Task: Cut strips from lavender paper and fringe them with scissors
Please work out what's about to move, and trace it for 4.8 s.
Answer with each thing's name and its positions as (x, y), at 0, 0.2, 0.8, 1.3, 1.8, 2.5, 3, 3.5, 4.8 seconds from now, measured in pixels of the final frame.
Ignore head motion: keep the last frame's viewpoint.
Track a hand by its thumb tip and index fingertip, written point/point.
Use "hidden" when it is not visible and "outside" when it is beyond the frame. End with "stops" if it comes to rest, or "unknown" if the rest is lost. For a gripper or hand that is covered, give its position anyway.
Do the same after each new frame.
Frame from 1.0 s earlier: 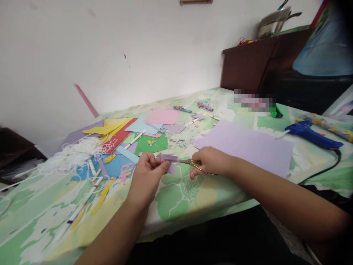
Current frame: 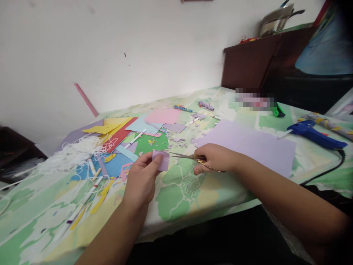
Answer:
gold-handled scissors: (194, 158) (193, 159) (189, 161) (189, 161) (189, 161) (190, 161) (190, 161) (191, 161) (188, 152)
small lavender paper strip: (162, 160) (164, 161) (167, 162) (166, 162) (167, 162) (167, 162) (167, 164) (169, 164) (179, 163)
left hand: (162, 155)/(162, 152) (164, 155)/(163, 154) (170, 159)/(165, 159) (169, 160)/(158, 161) (169, 160)/(157, 162) (169, 160)/(157, 163) (169, 161)/(158, 164) (170, 161)/(158, 165) (181, 165)/(175, 155)
right hand: (194, 174)/(204, 164) (191, 174)/(202, 165) (187, 177)/(199, 167) (187, 179)/(198, 168) (186, 178)/(198, 168) (187, 178)/(199, 169) (188, 179)/(201, 168) (188, 179)/(202, 168) (182, 171)/(186, 161)

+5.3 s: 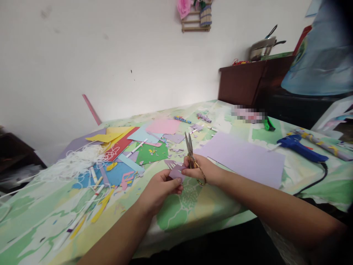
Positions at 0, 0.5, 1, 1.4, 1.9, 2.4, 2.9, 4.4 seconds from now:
gold-handled scissors: (191, 157) (188, 166) (187, 168) (185, 170) (185, 171) (186, 170) (185, 171) (185, 174)
small lavender paper strip: (175, 170) (158, 160) (163, 160) (161, 161) (161, 161) (161, 161) (165, 163) (166, 166)
left hand: (182, 178)/(182, 177) (164, 164)/(164, 164) (167, 165)/(168, 165) (166, 165)/(166, 164) (166, 167)/(167, 166) (165, 165)/(166, 167) (170, 168)/(171, 171) (172, 171)/(172, 178)
right hand: (183, 173)/(187, 168) (182, 175)/(194, 173) (181, 181)/(194, 176) (180, 182)/(193, 178) (180, 185)/(192, 178) (181, 183)/(194, 177) (181, 185)/(193, 178) (180, 189)/(193, 182)

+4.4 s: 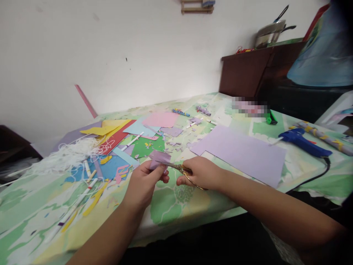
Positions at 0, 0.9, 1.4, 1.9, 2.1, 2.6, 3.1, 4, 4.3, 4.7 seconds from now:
left hand: (166, 165)/(166, 172) (166, 166)/(166, 173) (166, 166)/(167, 172) (166, 166)/(168, 172) (164, 165)/(166, 170) (161, 161)/(162, 164) (166, 163)/(167, 167) (166, 165)/(167, 171) stops
right hand: (175, 184)/(189, 177) (176, 185)/(190, 175) (177, 184)/(190, 174) (179, 179)/(192, 171) (182, 179)/(195, 172) (181, 179)/(194, 173) (179, 181)/(191, 175) stops

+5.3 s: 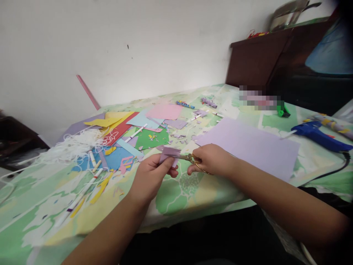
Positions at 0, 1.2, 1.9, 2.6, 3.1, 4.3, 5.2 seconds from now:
small lavender paper strip: (169, 155) (166, 150) (165, 150) (169, 152) (169, 151) (164, 149) (166, 149)
left hand: (173, 158)/(175, 165) (170, 156)/(173, 160) (169, 157)/(172, 162) (171, 156)/(173, 164) (173, 158)/(176, 165) (168, 153)/(168, 156) (170, 155)/(171, 158)

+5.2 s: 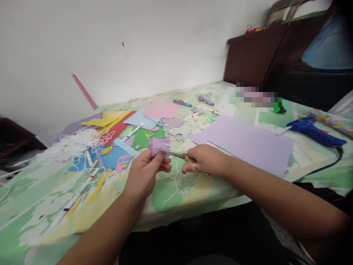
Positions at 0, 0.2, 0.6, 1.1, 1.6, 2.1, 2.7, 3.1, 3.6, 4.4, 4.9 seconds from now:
small lavender paper strip: (161, 147) (160, 147) (160, 148) (161, 149) (164, 152) (166, 152) (162, 149) (155, 145) (158, 147) (163, 149) (162, 149)
left hand: (165, 153)/(166, 156) (164, 153)/(166, 157) (164, 155)/(166, 158) (166, 155)/(167, 158) (167, 156)/(169, 161) (169, 158)/(170, 163) (165, 154)/(167, 158) (159, 150)/(160, 152) (165, 153)/(165, 152) (167, 158)/(170, 159) (167, 156)/(170, 159)

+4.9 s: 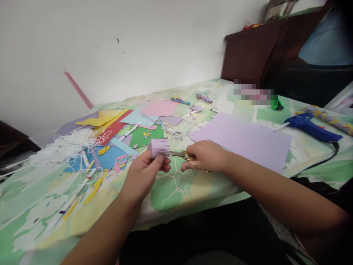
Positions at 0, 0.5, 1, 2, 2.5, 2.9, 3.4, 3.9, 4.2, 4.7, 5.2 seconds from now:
small lavender paper strip: (160, 147) (159, 147) (159, 147) (152, 143) (155, 144) (161, 146) (160, 146) (160, 146) (160, 146) (162, 146) (152, 142)
left hand: (166, 155)/(168, 158) (163, 155)/(166, 162) (162, 155)/(166, 162) (156, 150)/(159, 154) (157, 151)/(160, 153) (163, 153)/(166, 153) (164, 153)/(166, 155) (163, 153)/(166, 156) (163, 153)/(167, 157) (163, 154)/(167, 159) (156, 150)/(160, 150)

